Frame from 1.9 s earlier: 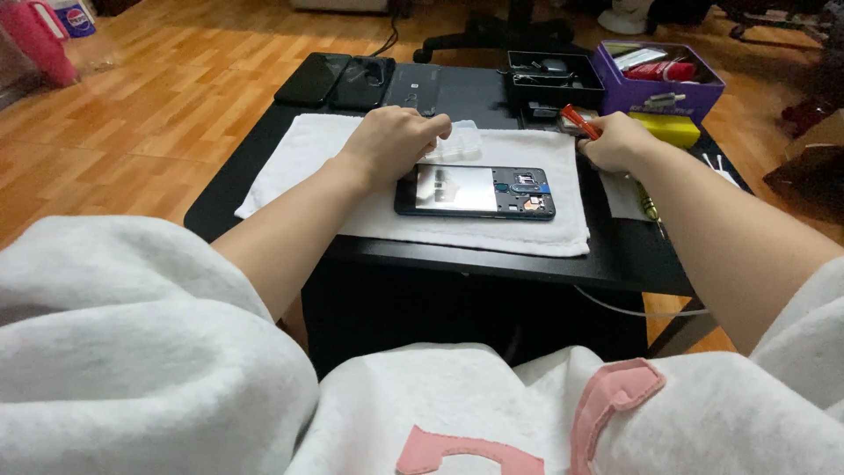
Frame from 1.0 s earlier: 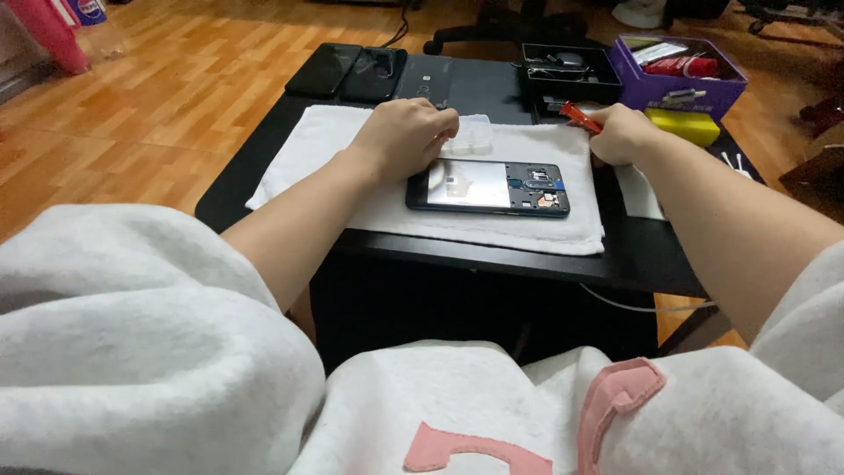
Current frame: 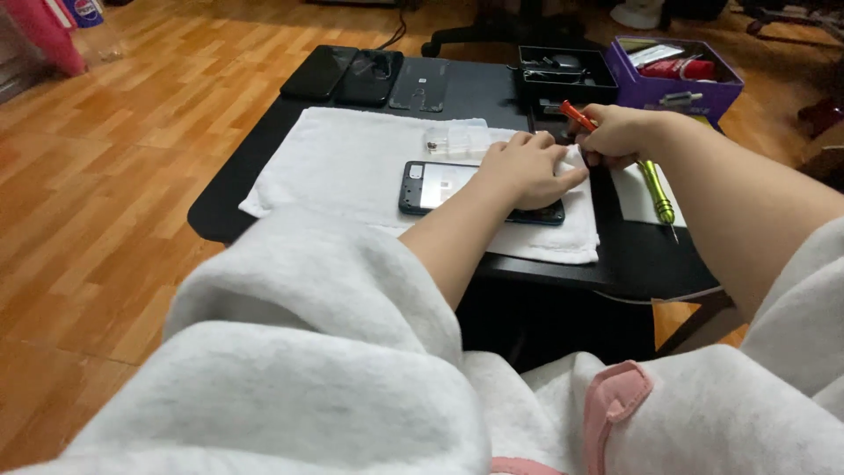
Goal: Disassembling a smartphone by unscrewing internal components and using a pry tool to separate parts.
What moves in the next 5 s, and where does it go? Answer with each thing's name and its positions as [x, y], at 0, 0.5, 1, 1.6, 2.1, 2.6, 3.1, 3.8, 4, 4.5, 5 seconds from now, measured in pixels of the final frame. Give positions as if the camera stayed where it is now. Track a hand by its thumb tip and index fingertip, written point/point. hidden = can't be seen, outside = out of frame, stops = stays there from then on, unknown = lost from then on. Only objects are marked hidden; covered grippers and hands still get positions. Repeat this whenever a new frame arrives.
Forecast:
red screwdriver: [580, 119] [576, 119] [581, 115] [572, 127] [566, 135] [577, 134] [578, 126] [574, 144] [570, 157] [563, 165] [558, 174]
small black phone cover plate: hidden hidden hidden hidden hidden [550, 173] [556, 170] [539, 185] [534, 187] [534, 191] [531, 195]
left hand: [588, 170]/[566, 155] [584, 160]/[565, 155] [578, 158]/[567, 154] [551, 124]/[547, 145] [553, 144]/[549, 144] [546, 165]/[547, 161] [549, 175]/[545, 151] [524, 170]/[538, 158] [515, 173]/[530, 166] [521, 185]/[531, 176] [522, 188]/[530, 179]
right hand: [586, 145]/[577, 122] [576, 141]/[577, 121] [579, 143]/[576, 127] [552, 155]/[569, 152] [549, 165]/[546, 149] [560, 171]/[555, 162] [556, 161]/[556, 155] [561, 186]/[558, 178] [555, 197]/[550, 181] [554, 200]/[548, 188] [547, 205]/[545, 192]

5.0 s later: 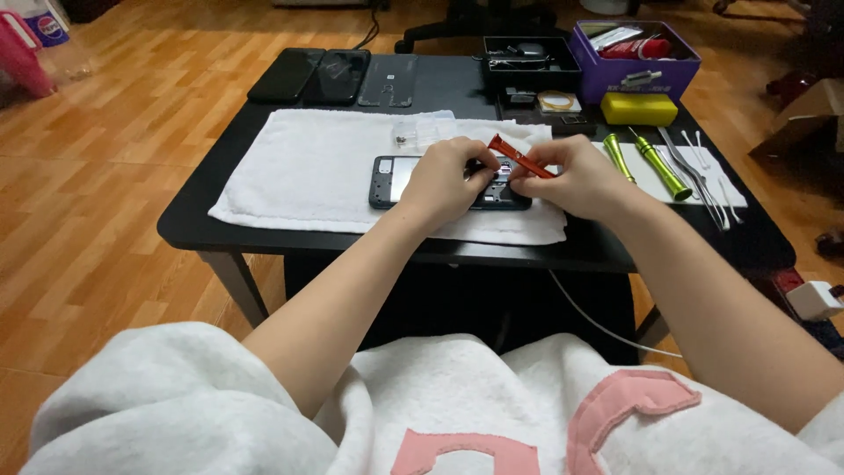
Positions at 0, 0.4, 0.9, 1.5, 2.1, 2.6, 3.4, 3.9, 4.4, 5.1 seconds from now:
left hand: [489, 176]/[496, 167] [506, 184]/[503, 158] [507, 186]/[503, 152] [507, 186]/[505, 153] [506, 191]/[509, 155] [510, 192]/[509, 161] [396, 144]/[401, 142] stops

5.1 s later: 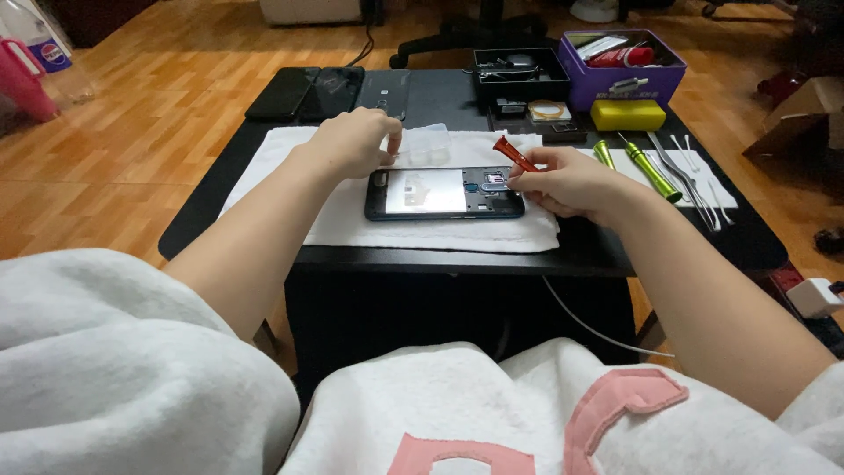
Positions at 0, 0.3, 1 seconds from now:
left hand: [384, 158]/[392, 154] [385, 155]/[392, 150] [443, 148]/[448, 138]

